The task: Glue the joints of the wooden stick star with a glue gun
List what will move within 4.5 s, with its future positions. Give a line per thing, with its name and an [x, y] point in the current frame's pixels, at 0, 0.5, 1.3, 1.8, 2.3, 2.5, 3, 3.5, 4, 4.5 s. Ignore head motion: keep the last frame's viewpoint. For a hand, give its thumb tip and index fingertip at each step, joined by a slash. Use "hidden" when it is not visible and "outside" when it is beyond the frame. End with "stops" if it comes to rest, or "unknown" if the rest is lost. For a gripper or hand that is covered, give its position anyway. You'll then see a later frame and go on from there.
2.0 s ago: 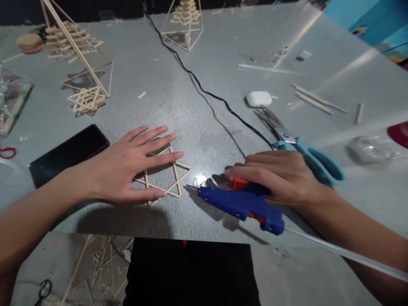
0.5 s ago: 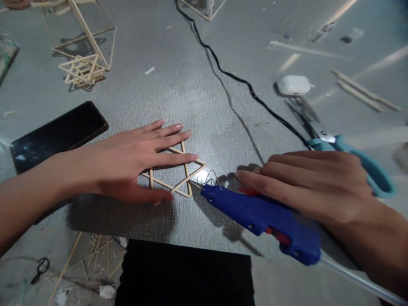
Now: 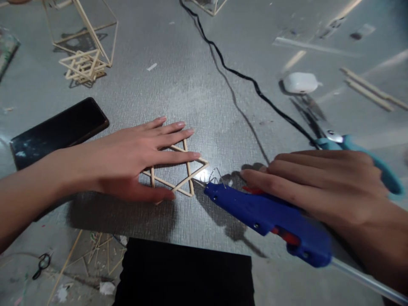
blue hot glue gun: [271, 218] [271, 218] [269, 218] [264, 217] [263, 216] [261, 216] [261, 216] [263, 218] [266, 217] [300, 214]
right hand: [259, 206]/[245, 182] [262, 203]/[246, 180] [253, 183]/[250, 181] [255, 180]/[246, 183] [256, 180]/[245, 184] [256, 180]/[247, 184] [253, 178]/[245, 183] [251, 180]/[243, 185] [255, 182]/[246, 185] [278, 180]/[256, 175]

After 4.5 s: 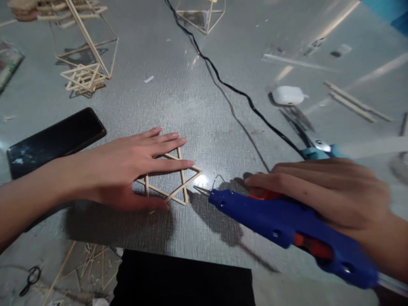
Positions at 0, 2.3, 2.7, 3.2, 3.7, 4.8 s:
blue hot glue gun: [290, 225] [310, 211] [263, 188] [259, 187] [260, 186] hidden
left hand: [164, 203]/[193, 167] [165, 206]/[192, 166] [166, 206]/[184, 145] [168, 206]/[186, 146] [168, 207]/[185, 146] [165, 209]/[183, 146]
right hand: [268, 191]/[248, 185] [277, 196]/[253, 187] [241, 182]/[233, 188] [238, 180]/[236, 186] [242, 180]/[235, 187] unknown

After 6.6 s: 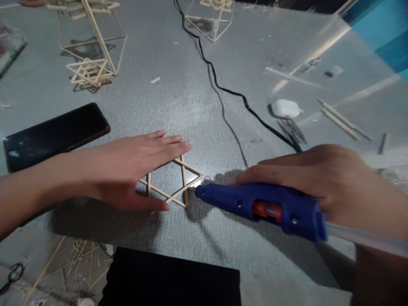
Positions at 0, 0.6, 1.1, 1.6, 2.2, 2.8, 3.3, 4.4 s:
blue hot glue gun: [263, 205] [268, 227] [271, 225] [268, 223] [272, 222] [265, 227] [270, 219] [270, 217]
right hand: [248, 191]/[233, 198] [258, 222]/[233, 195] [249, 204]/[237, 198] [253, 211]/[236, 199] [255, 209]/[236, 199] [249, 211]/[233, 202] [252, 210]/[235, 197] [250, 204]/[234, 196]

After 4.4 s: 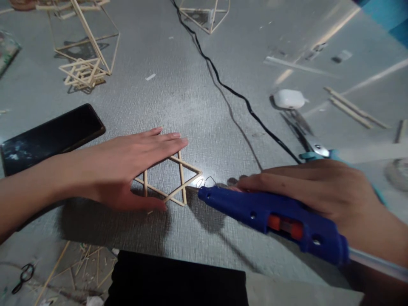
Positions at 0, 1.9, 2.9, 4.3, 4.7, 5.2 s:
blue hot glue gun: [273, 216] hidden [237, 143] [235, 140] [236, 141] [232, 140]
six-pointed wooden stick star: [164, 177] [160, 186] stops
left hand: [166, 207]/[185, 146] [156, 209]/[179, 118] [147, 160]/[160, 117] [115, 193]/[144, 108] [108, 168]/[101, 89] [160, 188]/[107, 100]

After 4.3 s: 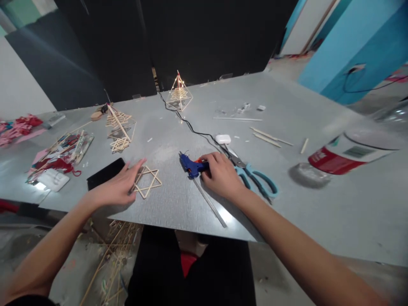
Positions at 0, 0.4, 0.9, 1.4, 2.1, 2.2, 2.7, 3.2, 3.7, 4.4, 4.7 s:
blue hot glue gun: [193, 167] [193, 167] [191, 167] [191, 168] [193, 167] [193, 168] [195, 170] [200, 176] [206, 185] stops
six-pointed wooden stick star: [147, 181] [147, 181] [147, 181] [147, 181] [145, 176] [145, 175] [144, 159] [153, 163] [159, 168] stops
left hand: [136, 192]/[145, 159] [134, 182]/[133, 155] [155, 192]/[135, 158] [154, 186]/[134, 157] [147, 186]/[133, 148] [143, 183]/[137, 146] [131, 168]/[150, 143] [150, 176]/[146, 145] [157, 181]/[151, 151] [158, 185]/[147, 149] [159, 184]/[146, 149]

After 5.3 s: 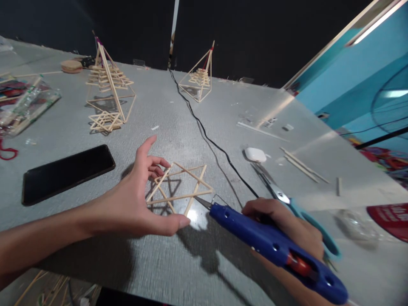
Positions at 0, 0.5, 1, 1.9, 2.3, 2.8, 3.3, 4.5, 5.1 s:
blue hot glue gun: [273, 245] [291, 245] [296, 257] [273, 255] [272, 255] [293, 257] [349, 197] hidden [305, 244]
six-pointed wooden stick star: [180, 189] [187, 196] [184, 190] [184, 184] [184, 184] [187, 193] [188, 196] [178, 195] [184, 202]
left hand: [174, 221]/[154, 138] [178, 220]/[164, 152] [177, 227]/[157, 137] [187, 228]/[171, 131] [184, 230]/[165, 130] [178, 239]/[162, 134] [172, 230]/[170, 148] [159, 229]/[174, 149] [166, 221]/[170, 156]
right hand: [247, 218]/[242, 217] [246, 211]/[248, 206] [250, 208]/[255, 216] [251, 214]/[247, 218] [251, 214]/[245, 220] [255, 212]/[250, 218] [268, 186]/[275, 196] unknown

